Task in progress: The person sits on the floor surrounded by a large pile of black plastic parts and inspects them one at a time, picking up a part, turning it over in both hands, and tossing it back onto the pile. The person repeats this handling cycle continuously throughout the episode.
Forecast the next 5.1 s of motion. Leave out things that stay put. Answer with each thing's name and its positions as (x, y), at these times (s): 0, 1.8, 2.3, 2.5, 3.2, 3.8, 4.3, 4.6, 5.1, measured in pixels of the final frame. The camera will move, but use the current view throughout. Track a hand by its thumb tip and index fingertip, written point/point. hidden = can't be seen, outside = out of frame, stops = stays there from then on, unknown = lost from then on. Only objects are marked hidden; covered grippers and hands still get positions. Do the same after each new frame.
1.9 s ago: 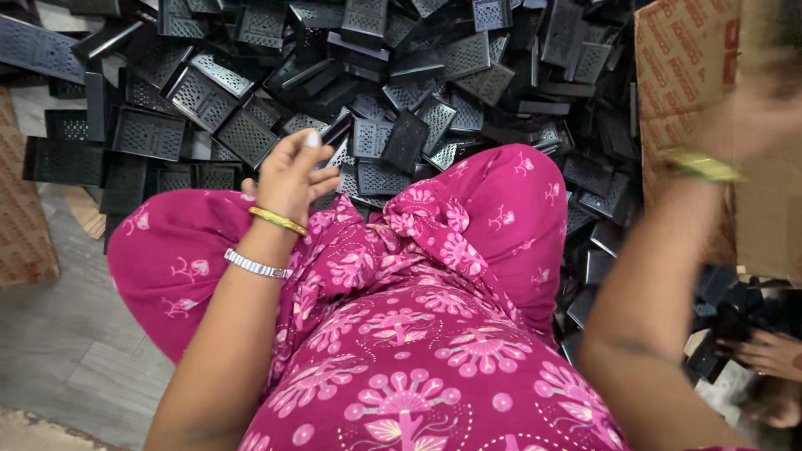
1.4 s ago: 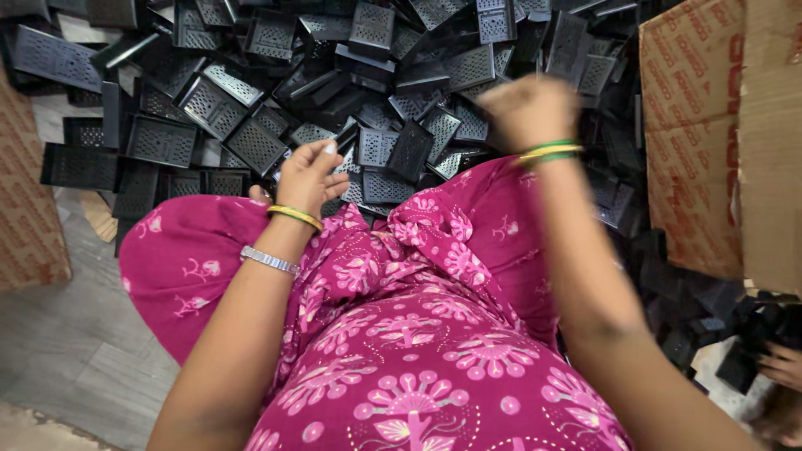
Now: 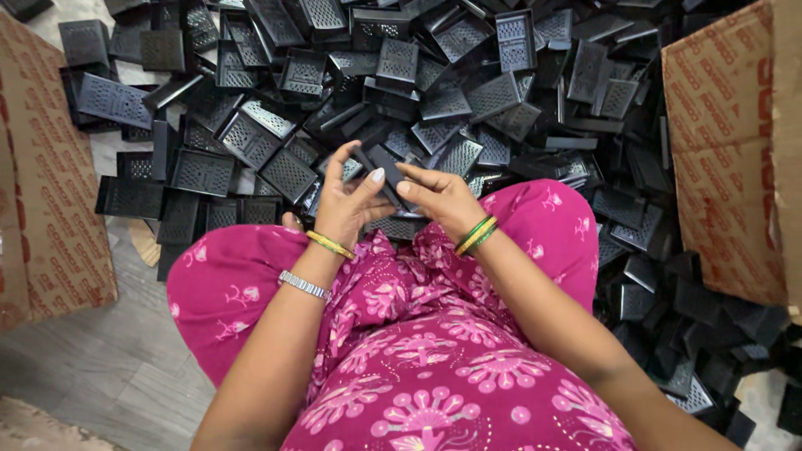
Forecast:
black plastic cover: (459, 159) (459, 159) (455, 161) (392, 201) (366, 186) (389, 192) (393, 200) (421, 224) (446, 195)
black perforated plastic tray: hidden hidden hidden (444, 158) (434, 138) (401, 186) (402, 193) (422, 216) (447, 185)
left hand: (377, 175)/(356, 145) (371, 181)/(370, 171) (380, 191)/(381, 183) (391, 192)/(394, 194) (351, 165)/(354, 145) (399, 190)/(385, 149) (401, 197)/(406, 179) (418, 210)/(425, 196) (420, 228)/(416, 193)
right hand: (405, 188)/(395, 169) (673, 61)/(733, 39) (467, 160)/(472, 157) (411, 200)/(417, 209) (422, 172)/(430, 114) (407, 180)/(398, 161) (414, 174)/(406, 158) (436, 201)/(432, 192) (477, 176)/(482, 161)

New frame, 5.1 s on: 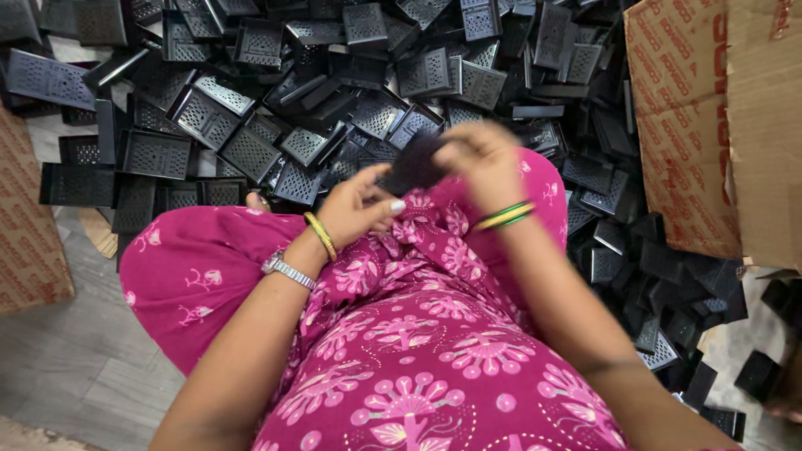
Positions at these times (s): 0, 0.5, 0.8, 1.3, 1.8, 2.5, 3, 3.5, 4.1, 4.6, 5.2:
black plastic cover: (383, 176) (383, 176) (383, 176) (343, 169) (336, 163) (342, 153) (346, 154) (358, 163) (399, 185) hidden hidden
black perforated plastic tray: (415, 127) (415, 127) (415, 127) (415, 127) (427, 123) (369, 145) (358, 145) (364, 157) (404, 180) hidden hidden
black plastic cover: hidden hidden hidden (388, 169) (388, 169) (388, 169) (388, 169) (388, 169) (388, 169) (388, 169) (362, 170)
left hand: (394, 205)/(388, 170) (348, 163)/(351, 152) (338, 166)/(340, 159) (317, 148)/(338, 150) (330, 145)/(322, 135) (329, 139)/(331, 112) (347, 148)/(329, 116) (358, 161)/(344, 133) (390, 193)/(392, 174) (327, 146)/(332, 142) (365, 172)/(371, 176)
right hand: (448, 149)/(452, 133) (707, 6)/outside (375, 157)/(382, 140) (362, 203)/(366, 194) (390, 145)/(400, 146) (400, 144)/(389, 139) (378, 159)/(368, 140) (380, 173)/(369, 157) (448, 164)/(445, 151) unknown

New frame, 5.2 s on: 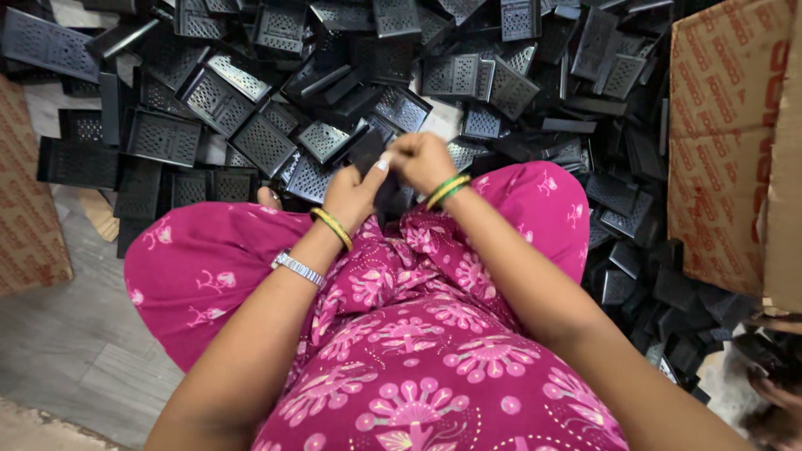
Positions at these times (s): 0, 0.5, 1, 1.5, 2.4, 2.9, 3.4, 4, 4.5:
black plastic cover: (376, 163) (345, 169) (365, 153) (371, 156) (394, 178) (421, 196) hidden hidden hidden
black perforated plastic tray: (402, 109) (415, 115) (395, 143) (386, 154) (401, 176) (424, 194) hidden hidden hidden
black plastic cover: hidden hidden (429, 104) (429, 104) (429, 104) (429, 104) (429, 104) (410, 108) (435, 85)
left hand: (378, 165)/(384, 168) (313, 136)/(333, 127) (356, 141)/(355, 115) (367, 143)/(354, 110) (376, 166)/(379, 147) (393, 184)/(399, 161) (359, 146)/(359, 138) (365, 161)/(365, 153) (367, 160)/(367, 153)
right hand: (396, 155)/(398, 153) (406, 141)/(419, 134) (420, 129)/(413, 120) (397, 161)/(390, 139) (406, 170)/(393, 154) (441, 187)/(438, 154) (801, 47)/outside (418, 136)/(435, 93) (446, 112)/(453, 75)

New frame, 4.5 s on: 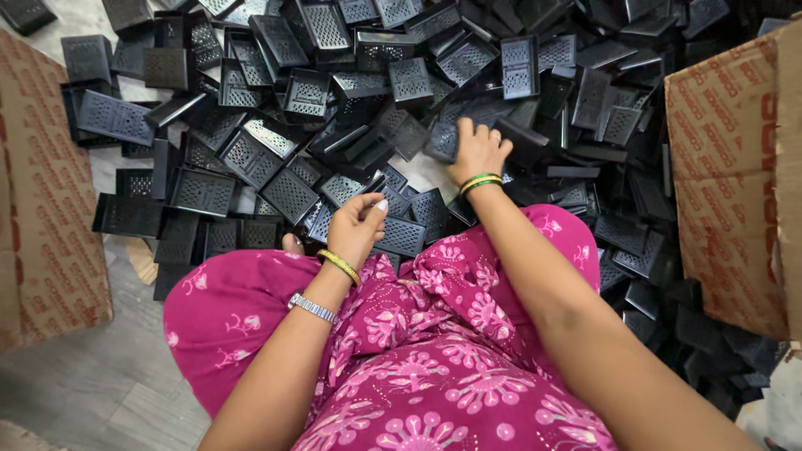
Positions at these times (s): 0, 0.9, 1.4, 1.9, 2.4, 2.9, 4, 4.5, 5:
black plastic cover: (445, 138) (390, 202) (388, 204) (417, 233) (467, 212) hidden hidden hidden hidden
black perforated plastic tray: (476, 123) (401, 199) (392, 205) (426, 235) (473, 214) hidden hidden hidden hidden
black plastic cover: hidden (421, 157) (421, 157) (421, 157) (421, 157) (421, 157) (370, 220) (377, 205) (375, 195)
black perforated plastic tray: hidden (459, 157) (459, 157) (459, 157) (459, 157) (459, 157) (422, 156) (411, 175) (397, 184)
left hand: (383, 205)/(383, 198) (382, 190)/(378, 162) (387, 193)/(379, 166) (396, 208)/(401, 196) (399, 212)/(404, 194) (357, 180)/(361, 177) (336, 188)/(360, 183) (364, 186)/(359, 173) (367, 185)/(355, 163)
right hand: (457, 159)/(463, 126) (401, 197)/(407, 167) (402, 210)/(394, 182) (429, 223)/(416, 210) (492, 206)/(494, 172) unknown

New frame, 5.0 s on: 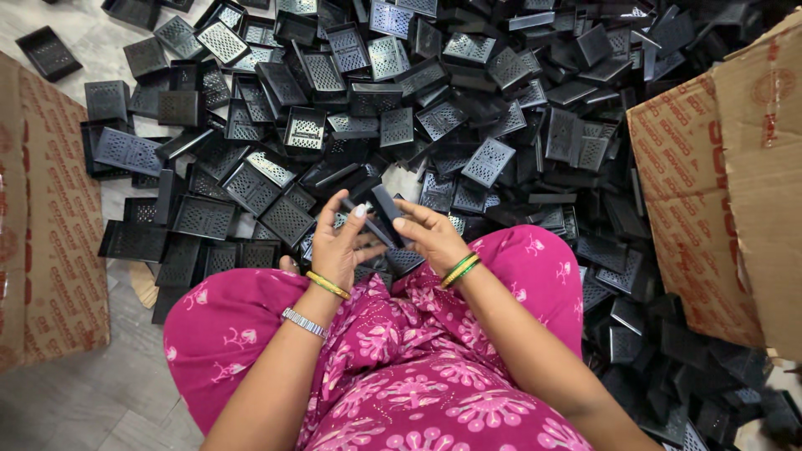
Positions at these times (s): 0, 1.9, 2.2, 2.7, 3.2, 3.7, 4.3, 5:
black plastic cover: hidden (438, 192) (421, 191) (378, 233) (377, 245) (372, 233) (389, 230) (385, 223)
black perforated plastic tray: hidden hidden hidden hidden (411, 200) (421, 214) (409, 227) (394, 218)
left hand: (361, 213)/(350, 194) (373, 221)/(373, 216) (365, 227)/(366, 223) (362, 224)/(362, 221) (369, 230)/(373, 229) (350, 214)/(369, 219) (387, 224)/(375, 190) (385, 221)/(373, 194)
right hand: (398, 224)/(389, 204) (740, 111)/(750, 104) (410, 201)/(428, 196) (400, 233)/(397, 219) (413, 223)/(432, 184) (409, 245)/(408, 199) (409, 241)/(404, 214) (399, 240)/(398, 207)

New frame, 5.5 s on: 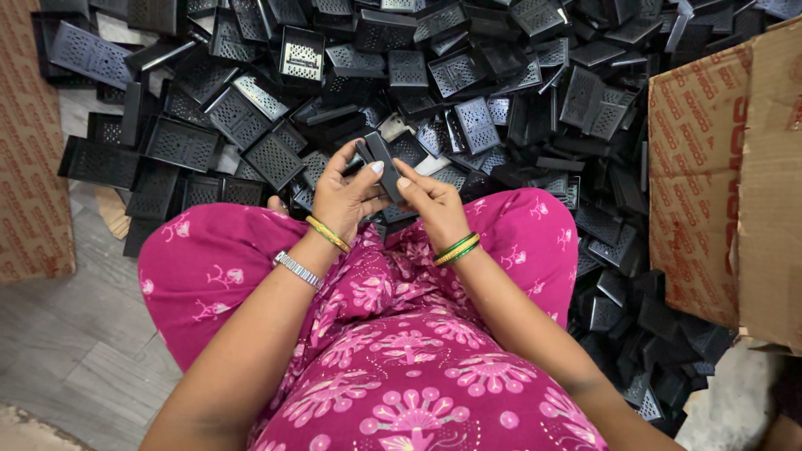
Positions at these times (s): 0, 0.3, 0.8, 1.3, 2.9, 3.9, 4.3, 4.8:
black plastic cover: (375, 169) (381, 173) (404, 193) (407, 204) hidden hidden hidden hidden
black perforated plastic tray: (386, 165) (388, 168) (413, 187) (411, 201) hidden hidden hidden hidden
black plastic cover: hidden hidden hidden hidden (401, 205) (401, 205) (383, 209) (384, 173)
black perforated plastic tray: hidden hidden hidden hidden hidden (523, 87) (424, 192) (413, 176)
left hand: (375, 167)/(364, 143) (378, 168)/(367, 148) (380, 178)/(385, 165) (381, 184)/(388, 172) (372, 186)/(373, 182) (380, 193)/(380, 190) (360, 165)/(402, 195) (378, 166)/(371, 137)
right hand: (405, 186)/(395, 171) (385, 199)/(394, 163) (412, 201)/(407, 181) (414, 206)/(403, 184) unknown

